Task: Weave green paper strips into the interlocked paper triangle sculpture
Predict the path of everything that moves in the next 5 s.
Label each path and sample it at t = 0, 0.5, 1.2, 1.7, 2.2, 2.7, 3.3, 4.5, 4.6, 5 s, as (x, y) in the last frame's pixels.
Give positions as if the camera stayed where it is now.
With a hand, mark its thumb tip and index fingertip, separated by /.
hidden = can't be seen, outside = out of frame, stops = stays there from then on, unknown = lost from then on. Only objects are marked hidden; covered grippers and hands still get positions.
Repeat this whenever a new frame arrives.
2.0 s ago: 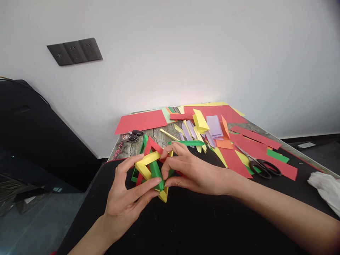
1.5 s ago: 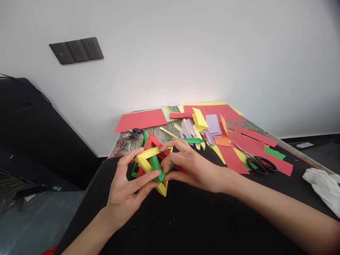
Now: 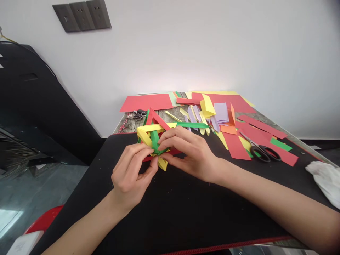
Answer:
left hand: (154, 156)/(157, 152) (153, 155)/(155, 151) (153, 156)/(156, 151) (153, 157)/(156, 155) (153, 157)/(155, 153) (153, 156)/(156, 152) (147, 149)/(142, 143) (154, 149)/(148, 148) stops
right hand: (163, 153)/(161, 154) (162, 153)/(159, 153) (164, 152)/(157, 152) (164, 152)/(157, 151) (163, 152)/(157, 151) (163, 153)/(157, 152) (162, 148)/(157, 149) (163, 150)/(157, 150) (164, 150)/(157, 151) (169, 148)/(158, 156)

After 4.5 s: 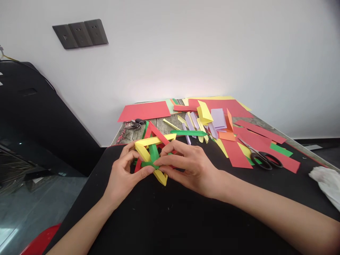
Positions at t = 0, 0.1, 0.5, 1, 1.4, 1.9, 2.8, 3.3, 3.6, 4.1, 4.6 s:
right hand: (162, 166)/(156, 166) (163, 166)/(155, 168) (168, 163)/(157, 173) (163, 168)/(155, 169) stops

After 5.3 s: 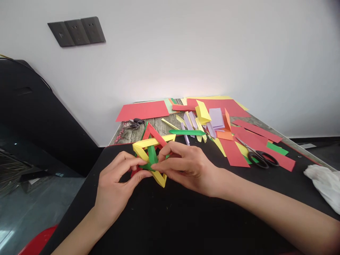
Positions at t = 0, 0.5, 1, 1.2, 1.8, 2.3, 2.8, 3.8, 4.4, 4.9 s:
interlocked red, yellow and green paper triangle sculpture: (153, 154) (153, 155) (153, 156) (152, 157) (152, 162) (153, 167) (155, 167) (144, 154) (149, 152) (151, 153)
left hand: (148, 168)/(148, 164) (148, 166)/(147, 166) (150, 168)/(149, 168) (151, 169)/(150, 169) (155, 172)/(149, 170) (158, 175)/(149, 167) (158, 178)/(150, 167) (143, 174)/(149, 165) (145, 168)/(147, 161) (147, 166)/(149, 166)
right hand: (162, 168)/(154, 173) (161, 169)/(153, 172) (160, 171)/(153, 174) (161, 173)/(153, 177) (162, 172)/(153, 176) (161, 176)/(153, 179) (163, 176)/(154, 180) (165, 173)/(149, 177) (165, 170)/(152, 173) (163, 169)/(154, 169)

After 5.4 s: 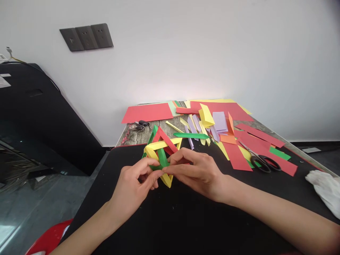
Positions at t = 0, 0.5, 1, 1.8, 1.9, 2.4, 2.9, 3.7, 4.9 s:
left hand: (162, 170)/(162, 170) (163, 169)/(161, 169) (162, 170)/(161, 170) (161, 172)/(160, 170) (160, 172)/(159, 169) (158, 175)/(162, 177) (157, 177)/(162, 178) (160, 181)/(165, 180) (157, 170)/(152, 144)
right hand: (174, 170)/(163, 173) (174, 170)/(162, 171) (174, 171)/(164, 173) (171, 174)/(164, 173) (171, 174)/(164, 173) (171, 173)/(163, 172) (172, 172)/(165, 169) (176, 174)/(171, 176) (170, 176)/(170, 167)

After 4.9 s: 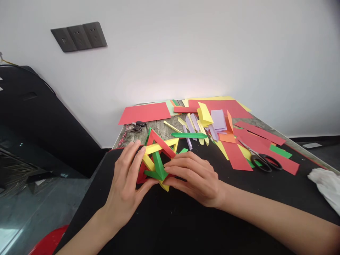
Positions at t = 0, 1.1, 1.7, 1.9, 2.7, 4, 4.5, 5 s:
interlocked red, yellow and green paper triangle sculpture: (157, 159) (158, 159) (159, 159) (161, 159) (158, 159) (156, 152) (166, 157) (163, 158)
left hand: (153, 174)/(146, 148) (150, 171)/(154, 169) (155, 175)/(150, 165) (159, 176)/(148, 153) (158, 175)/(132, 148) (159, 174)/(140, 147) (162, 175)/(160, 176) (147, 198)/(146, 184)
right hand: (166, 181)/(165, 172) (169, 173)/(169, 174) (174, 171)/(175, 169) (194, 141)/(188, 137) (188, 159)/(176, 130) (184, 137)/(177, 112) (193, 139)/(183, 118) (190, 174)/(195, 144)

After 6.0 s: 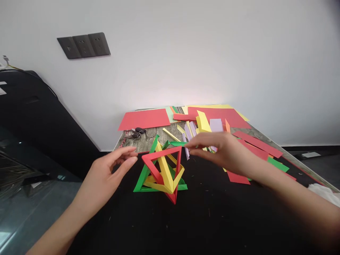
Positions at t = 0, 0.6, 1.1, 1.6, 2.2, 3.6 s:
folded green paper strip: (181, 144) (181, 144) (181, 144) (181, 144) (183, 146) (172, 140)
left hand: (139, 157)/(136, 152) (165, 147)/(158, 147) (170, 148)/(162, 149) (169, 149)/(163, 147) (169, 151)/(157, 156) (163, 146)/(158, 144)
right hand: (191, 154)/(184, 152) (170, 147)/(165, 144) (174, 149)/(168, 146) unknown

